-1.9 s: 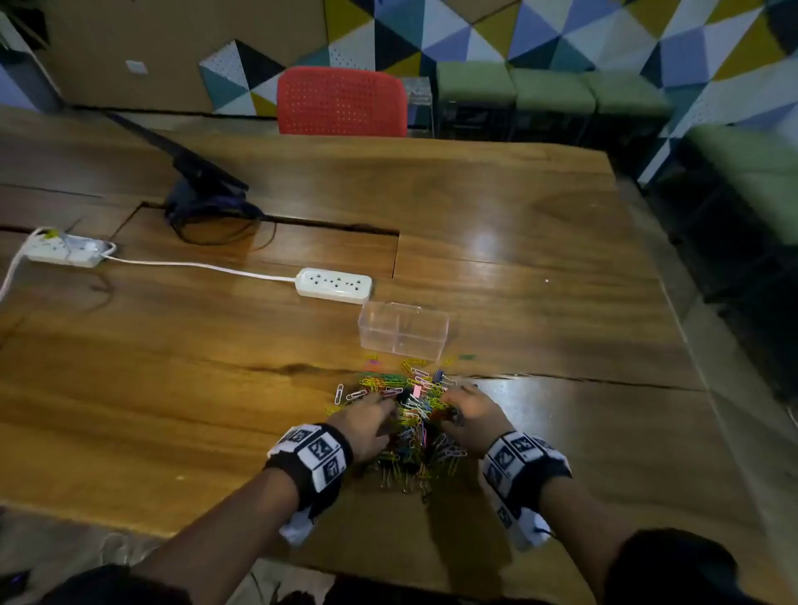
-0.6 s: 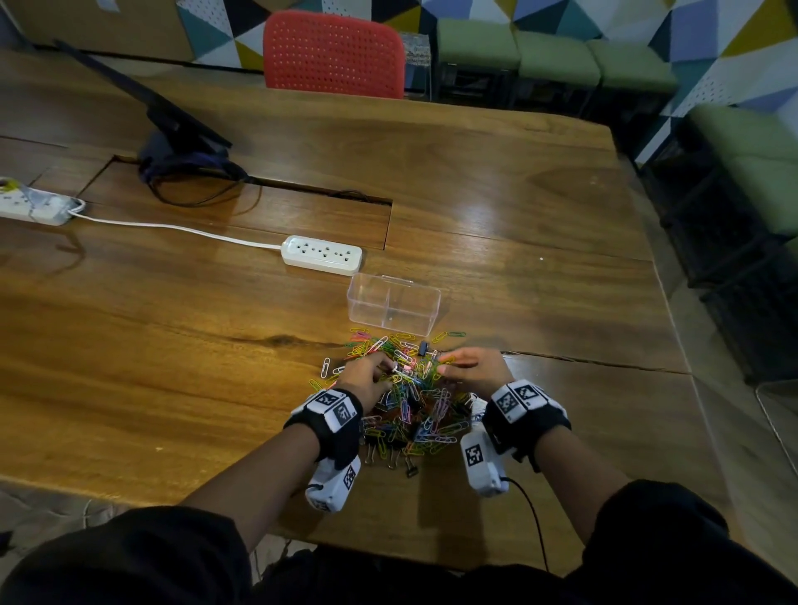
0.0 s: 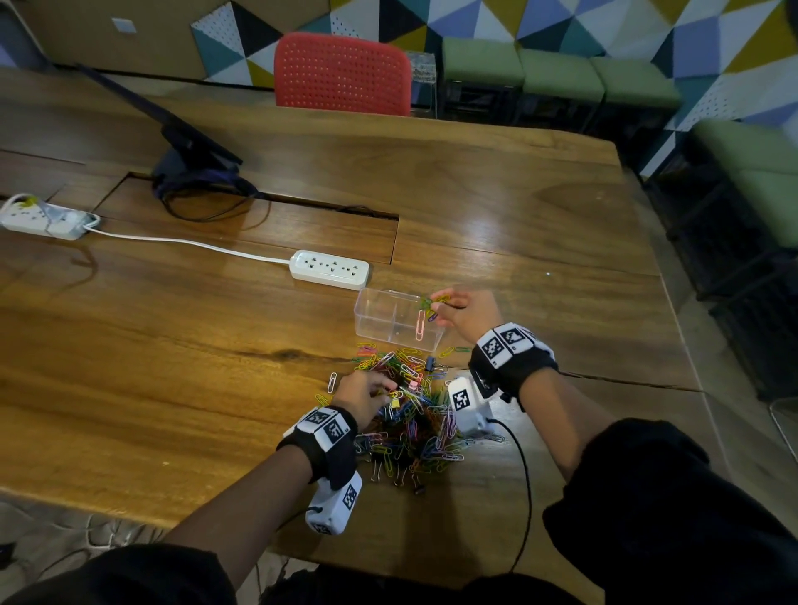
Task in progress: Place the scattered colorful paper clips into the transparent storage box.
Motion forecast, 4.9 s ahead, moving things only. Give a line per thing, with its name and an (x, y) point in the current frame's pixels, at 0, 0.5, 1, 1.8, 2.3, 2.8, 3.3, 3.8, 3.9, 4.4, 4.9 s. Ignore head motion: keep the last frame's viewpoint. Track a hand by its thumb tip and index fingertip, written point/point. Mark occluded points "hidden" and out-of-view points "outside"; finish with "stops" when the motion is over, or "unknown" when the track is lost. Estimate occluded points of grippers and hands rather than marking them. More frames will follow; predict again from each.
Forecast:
transparent plastic storage box: (399, 318) (399, 318) (406, 321) (423, 344) (430, 345) stops
left hand: (386, 396)/(394, 383) (383, 400)/(392, 374) (385, 400)/(394, 385) (398, 403)/(406, 380) (412, 372)/(419, 354) (431, 341)/(441, 331) (443, 339)/(453, 332) (439, 331)/(444, 336) (444, 330)/(449, 337) (438, 334)/(444, 343) (412, 370)/(416, 365)
right hand: (435, 309)/(430, 301) (428, 316)/(418, 314) (432, 341)/(416, 332) (447, 363)/(433, 352) (456, 414)/(461, 384) (442, 434)/(439, 408) (449, 420)/(439, 407) (458, 412)/(445, 402) (460, 411)/(446, 404) (466, 387)/(458, 385) (455, 346)/(444, 342)

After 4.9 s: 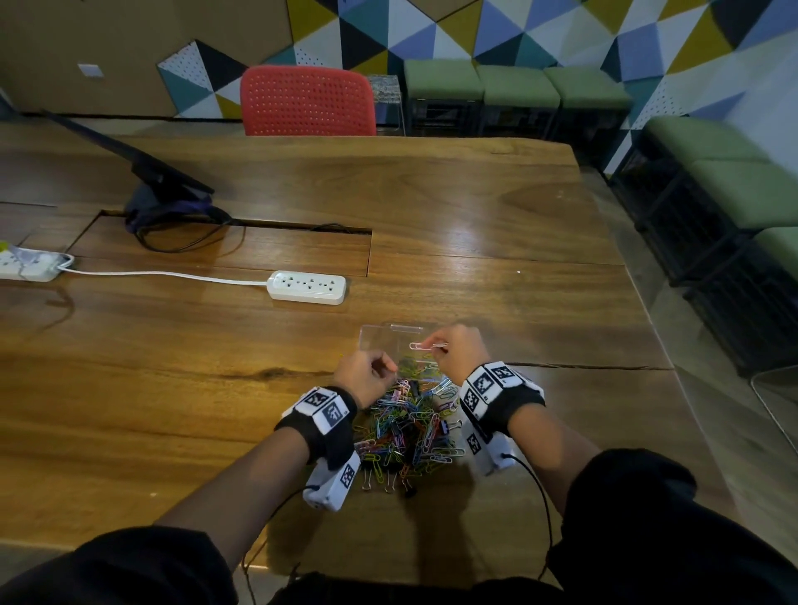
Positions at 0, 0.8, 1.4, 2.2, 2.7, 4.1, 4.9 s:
transparent plastic storage box: (403, 349) (385, 346) (385, 347) stops
left hand: (393, 375)/(396, 370) (386, 427)/(387, 395) (337, 387)/(341, 373) (341, 396)/(344, 382) (341, 392)/(348, 390) (399, 342)/(412, 334) (336, 356)/(331, 333)
right hand: (432, 348)/(421, 345) (434, 359)/(422, 332) (455, 365)/(459, 367) (447, 396)/(441, 390) (443, 406)/(444, 402) (442, 376)/(439, 368) (420, 344)/(400, 342)

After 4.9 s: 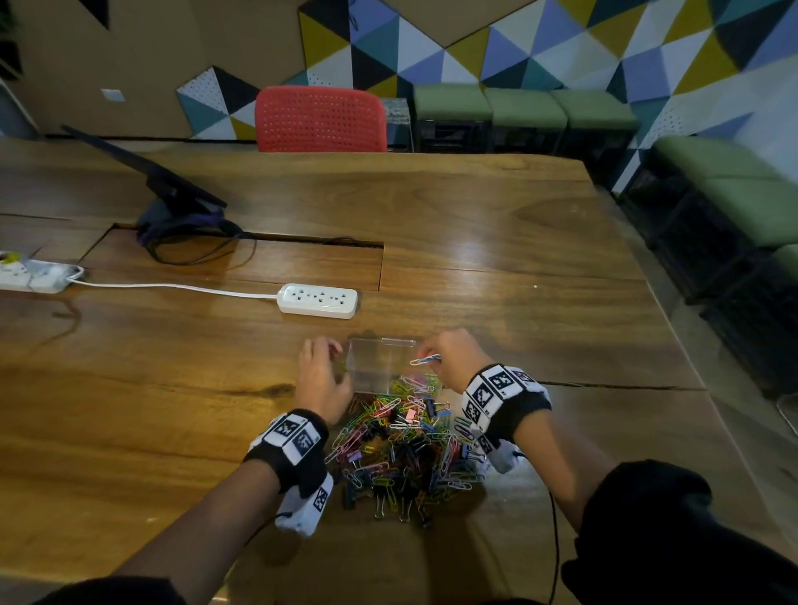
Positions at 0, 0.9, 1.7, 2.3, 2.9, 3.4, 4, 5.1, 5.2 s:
transparent plastic storage box: (394, 365) (400, 361) (410, 345) stops
left hand: (347, 372)/(343, 348) (350, 382)/(344, 371) (399, 415)/(395, 387) (402, 425)/(400, 408) (391, 404)/(392, 384) (387, 399)/(396, 393) (394, 398)/(401, 397) (402, 363)/(417, 368) (407, 365)/(419, 363)
right hand: (436, 360)/(415, 358) (421, 361)/(417, 358) (444, 471)/(448, 411) (439, 442)/(442, 434) (446, 416)/(445, 406) (442, 342)/(444, 334) (445, 337)/(433, 334) (417, 383)/(410, 371) (422, 377)/(416, 365)

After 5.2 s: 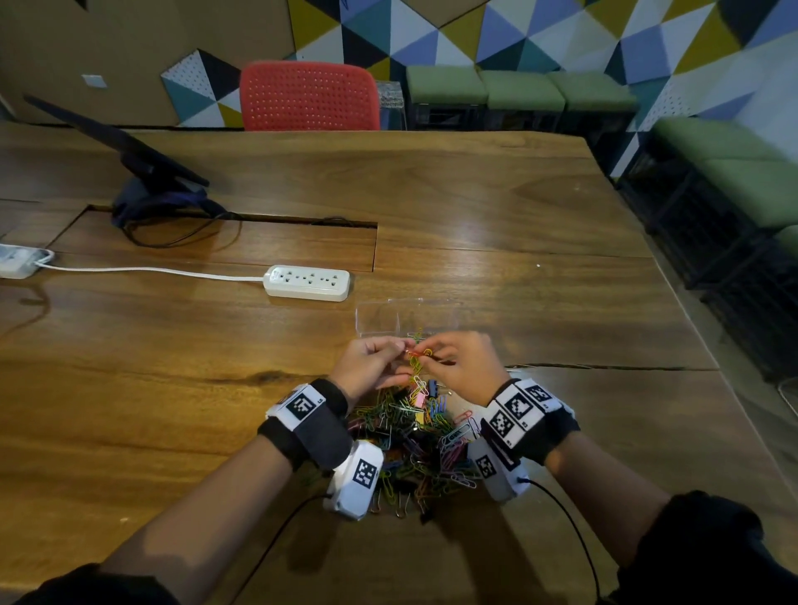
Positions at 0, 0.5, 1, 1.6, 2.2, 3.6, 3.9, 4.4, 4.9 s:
left hand: (403, 346)/(417, 344) (403, 408)/(398, 371) (400, 414)/(400, 385) (393, 397)/(396, 384) (403, 394)/(405, 384) (408, 344)/(417, 344) (404, 355)/(409, 353) (394, 393)/(395, 379) (398, 432)/(402, 402)
right hand: (420, 358)/(414, 346) (442, 320)/(430, 308) (435, 315)/(429, 309) (448, 455)/(436, 402) (440, 439)/(444, 420) (434, 323)/(442, 307) (424, 335)/(425, 317) (422, 334)/(407, 329) (457, 463)/(450, 411)

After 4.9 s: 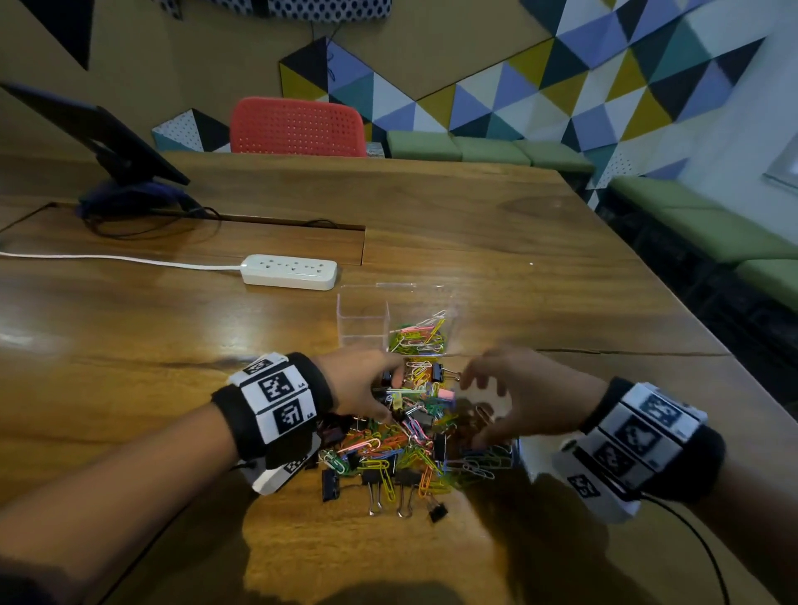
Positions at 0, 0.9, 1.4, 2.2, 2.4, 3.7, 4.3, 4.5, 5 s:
left hand: (396, 417)/(399, 383) (384, 386)/(408, 376) (402, 384)/(406, 377) (412, 363)/(409, 362) (407, 362)/(414, 346) (419, 303)/(433, 292) (424, 416)/(441, 395) (401, 453)/(417, 408) (411, 438)/(419, 405)
right hand: (471, 443)/(458, 388) (481, 432)/(462, 408) (469, 405)/(460, 400) (433, 310)/(437, 293) (424, 302)/(433, 288) (460, 327)/(450, 312) (496, 454)/(477, 426) (466, 445)/(446, 404) (444, 431)/(433, 406)

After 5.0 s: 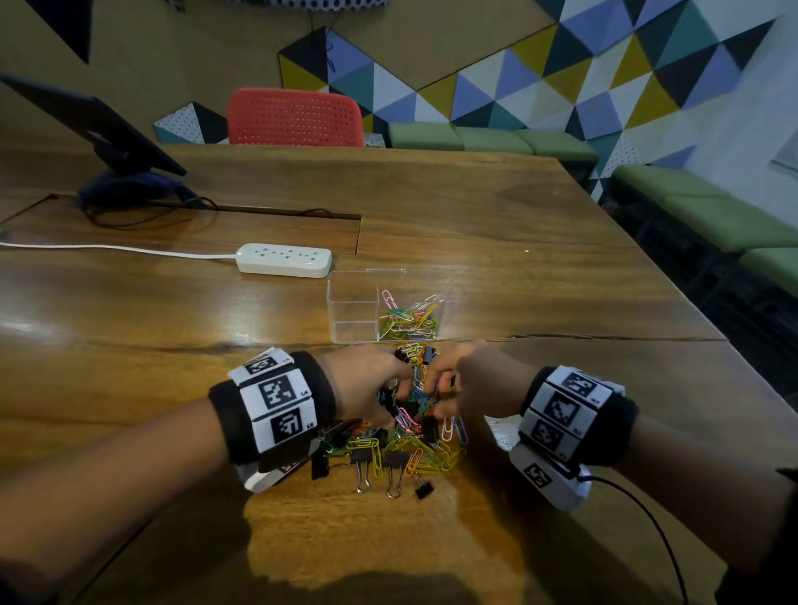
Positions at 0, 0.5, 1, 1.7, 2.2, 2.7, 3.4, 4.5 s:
left hand: (399, 420)/(409, 388) (392, 394)/(403, 395) (398, 382)/(401, 375) (396, 371)/(409, 329) (401, 402)/(420, 323) (399, 365)/(416, 319) (410, 283)/(426, 277) (393, 436)/(399, 380)
right hand: (432, 414)/(422, 389) (446, 376)/(443, 371) (437, 282)/(434, 274) (424, 271)/(406, 270) (436, 402)/(425, 376) (434, 440)/(421, 399) (433, 435)/(422, 412) (440, 429)/(419, 415)

